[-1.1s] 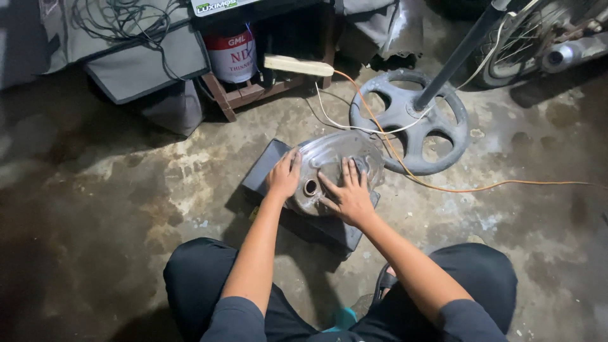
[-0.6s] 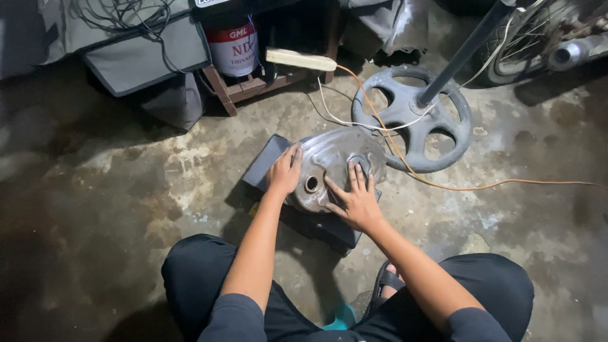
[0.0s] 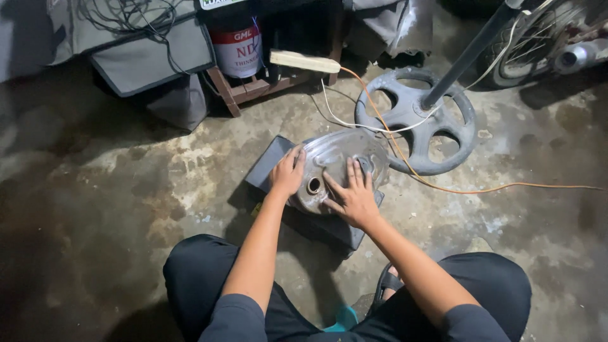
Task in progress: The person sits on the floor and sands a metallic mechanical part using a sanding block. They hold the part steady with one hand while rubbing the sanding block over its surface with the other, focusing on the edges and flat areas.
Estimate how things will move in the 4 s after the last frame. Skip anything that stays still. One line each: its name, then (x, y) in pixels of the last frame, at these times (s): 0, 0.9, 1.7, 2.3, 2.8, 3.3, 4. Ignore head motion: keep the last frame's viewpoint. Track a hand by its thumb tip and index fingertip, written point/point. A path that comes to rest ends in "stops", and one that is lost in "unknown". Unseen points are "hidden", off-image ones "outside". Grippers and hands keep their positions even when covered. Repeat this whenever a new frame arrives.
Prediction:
small gray sanding pad: (362, 164) (363, 167) (345, 159) (348, 161) (361, 168) (353, 164) (361, 167)

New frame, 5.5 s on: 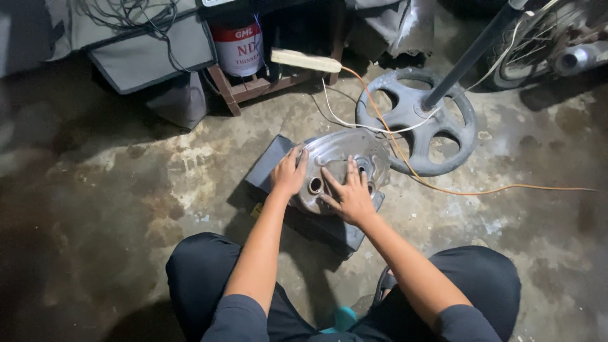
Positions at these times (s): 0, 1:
right hand: (320, 198)/(322, 170) (310, 213)/(333, 176)

